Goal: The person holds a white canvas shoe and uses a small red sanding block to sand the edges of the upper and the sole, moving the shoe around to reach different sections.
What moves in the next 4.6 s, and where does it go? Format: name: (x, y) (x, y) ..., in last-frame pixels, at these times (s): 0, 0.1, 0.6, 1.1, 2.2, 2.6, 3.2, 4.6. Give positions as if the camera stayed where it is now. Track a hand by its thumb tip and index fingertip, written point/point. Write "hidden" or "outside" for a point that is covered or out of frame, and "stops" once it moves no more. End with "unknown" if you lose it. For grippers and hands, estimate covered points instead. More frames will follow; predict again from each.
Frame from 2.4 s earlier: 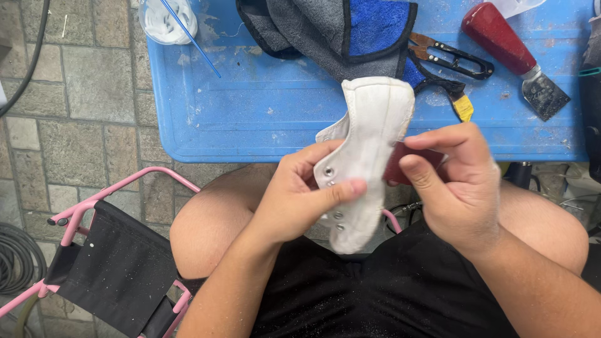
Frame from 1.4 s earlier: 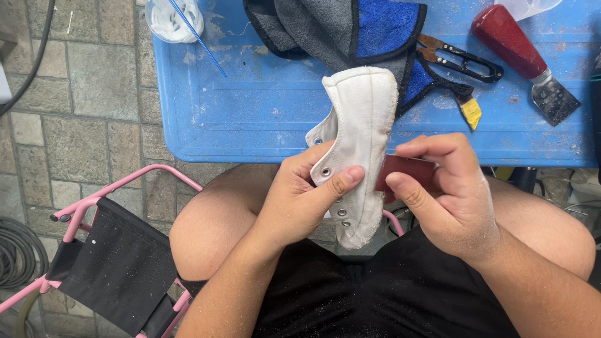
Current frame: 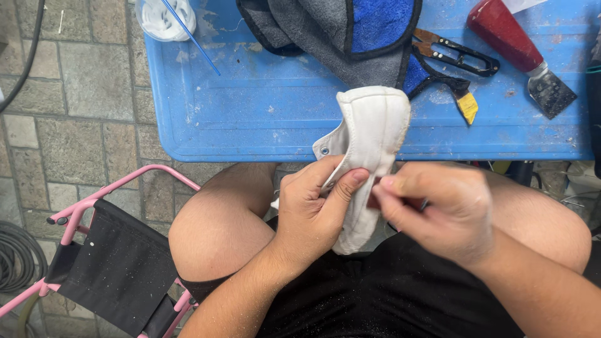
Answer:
white canvas shoe upper: (368, 160) (367, 157) (365, 165) (362, 163) (361, 167) (356, 171) (351, 161) (361, 185)
small red sanding block: (383, 195) (382, 206) (374, 206) (385, 192) (375, 194) (368, 209) (375, 230) (424, 205)
left hand: (365, 175)/(364, 165) (362, 174)/(365, 164) (361, 177)/(364, 169) (359, 177)/(361, 172) (358, 183)/(361, 177) (354, 180)/(360, 176) (343, 173)/(348, 171) (358, 211)/(364, 200)
right hand: (379, 192)/(384, 182) (375, 200)/(379, 189) (374, 205)/(377, 195) (378, 189)/(382, 184) (372, 191)/(377, 190) (367, 205)/(375, 198) (372, 233)/(375, 225) (370, 249)/(409, 200)

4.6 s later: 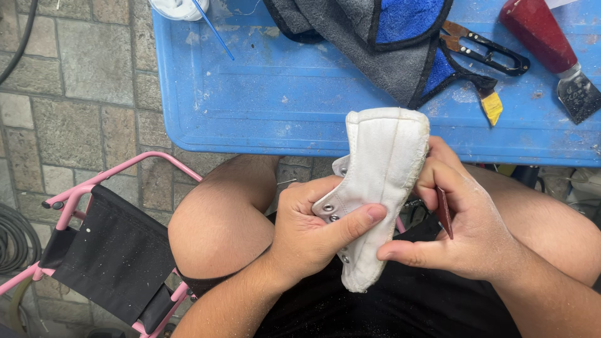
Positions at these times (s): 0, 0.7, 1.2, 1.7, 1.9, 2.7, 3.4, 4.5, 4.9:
white canvas shoe upper: (377, 188) (367, 155) (360, 158) (357, 169) (353, 167) (352, 176) (355, 168) (351, 165) (348, 168)
small red sanding block: (444, 212) (469, 175) (425, 186) (392, 202) (369, 209) (355, 231) (362, 197) (358, 201) (338, 237)
left hand: (375, 216)/(380, 204) (379, 227)/(382, 198) (369, 176)/(376, 185) (354, 177)/(364, 187) (349, 175)/(363, 186) (355, 180)/(358, 193) (347, 174)/(359, 184) (346, 167)/(356, 177) (344, 163)/(354, 165)
right hand: (384, 255)/(428, 206) (411, 187)/(450, 173) (413, 208)/(429, 163) (378, 221)/(376, 205) (373, 229)/(367, 214) (352, 244)/(348, 236) (362, 226)/(364, 211) (356, 225)/(357, 212) (349, 252)/(346, 243)

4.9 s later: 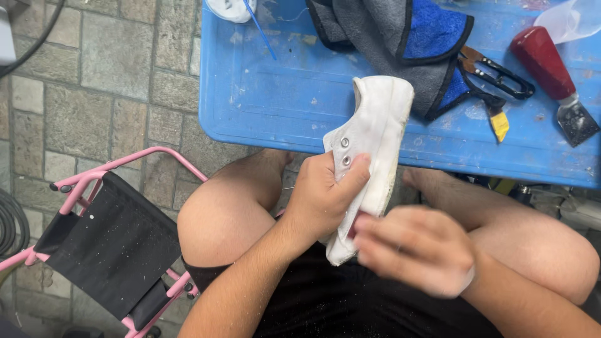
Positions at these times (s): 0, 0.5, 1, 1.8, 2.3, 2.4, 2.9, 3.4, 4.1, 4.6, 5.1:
white canvas shoe upper: (370, 161) (372, 160) (377, 158) (376, 158) (376, 156) (374, 160) (377, 157) (384, 164) (382, 177) (382, 178) (379, 181)
small red sanding block: (359, 225) (365, 214) (364, 224) (367, 213) (369, 210) (363, 228) (364, 232) (450, 199) (454, 208) stops
left hand: (369, 155)/(375, 159) (368, 152)/(376, 158) (372, 155)/(376, 162) (369, 155)/(376, 164) (367, 155)/(375, 164) (368, 153)/(377, 155) (371, 150)/(381, 150) (383, 189)/(401, 179) (386, 205)/(402, 190) (388, 212)/(405, 182) (393, 258)/(404, 198)
right hand: (368, 241)/(367, 231) (368, 233)/(367, 221) (362, 247)/(365, 236) (373, 245)/(374, 230) (377, 246)/(378, 232) (366, 249)/(371, 234) (353, 253)/(356, 243) (445, 244)/(441, 194) (433, 265)/(434, 200) (433, 264)/(434, 200) (432, 272)/(435, 202)

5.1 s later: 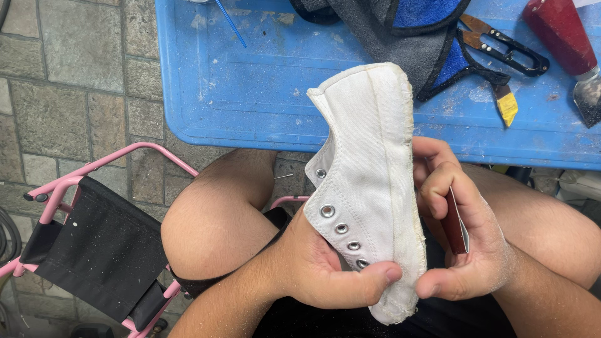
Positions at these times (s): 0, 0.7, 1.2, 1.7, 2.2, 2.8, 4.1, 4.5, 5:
white canvas shoe upper: (370, 190) (372, 191) (370, 190) (336, 198) (310, 167) (310, 168) (321, 187) (319, 183) (311, 180)
small red sanding block: (454, 223) (454, 225) (450, 225) (449, 202) (440, 185) (423, 195) (414, 206) (408, 200) (410, 208)
left hand: (386, 278)/(397, 210) (385, 262)/(395, 221) (384, 268)/(398, 216) (385, 290)/(403, 259) (374, 231)/(386, 206) (382, 218)/(391, 194) (397, 227)/(402, 209) (394, 227)/(399, 209) (387, 222)/(390, 206)
right hand: (428, 292)/(432, 210) (426, 299)/(433, 215) (425, 297)/(431, 215) (423, 247)/(430, 195) (441, 199)/(449, 167) (421, 209)/(435, 176) (407, 210)/(432, 188) stops

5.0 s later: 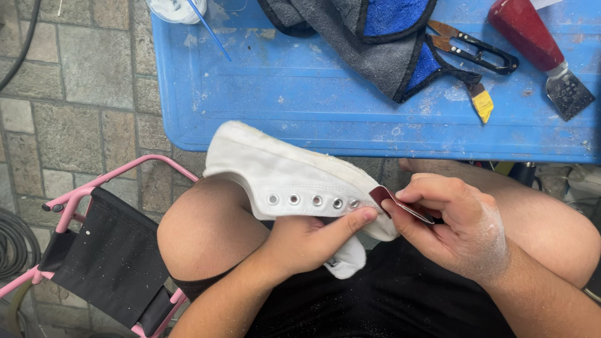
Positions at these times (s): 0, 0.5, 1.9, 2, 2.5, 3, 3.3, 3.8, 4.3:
white canvas shoe upper: (299, 178) (316, 192) (277, 198) (276, 189) (281, 183) (288, 181) (291, 180) (353, 220) (383, 229)
small red sanding block: (394, 202) (387, 195) (407, 180) (396, 192) (382, 197) (382, 202) (415, 207) (418, 179) (433, 196)
left hand: (371, 215)/(374, 200) (382, 228)/(385, 213) (334, 196)/(337, 183) (335, 194)/(340, 182) (339, 183)/(352, 172) (339, 181)/(350, 177) (345, 207)/(344, 185) (393, 310)/(389, 282) (394, 315)/(405, 276)
right hand: (388, 206)/(409, 182) (385, 203)/(404, 183) (388, 190)/(409, 156) (380, 206)/(391, 171) (366, 202)/(371, 174) (364, 212)/(366, 188) (419, 203)/(426, 174) (422, 198)/(384, 146) (404, 261)/(381, 174)

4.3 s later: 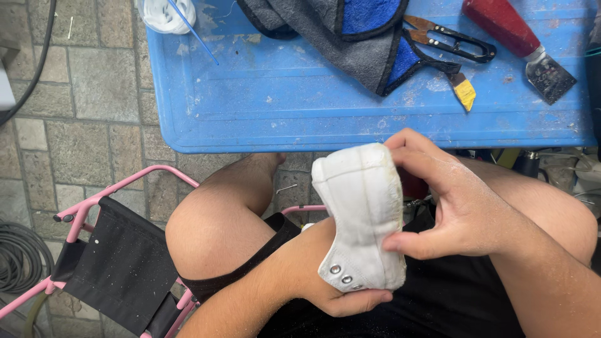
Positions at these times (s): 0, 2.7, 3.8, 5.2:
white canvas shoe upper: (362, 216) outside (383, 217) (331, 144)
small red sanding block: (413, 184) hidden (441, 205) (404, 156)
left hand: (384, 303)/(392, 265) outside (358, 304)/(381, 254) (329, 131)/(346, 113)
right hand: (388, 249)/(364, 166) (403, 176)/(413, 155) (440, 242)/(387, 122) (376, 183)/(378, 124)

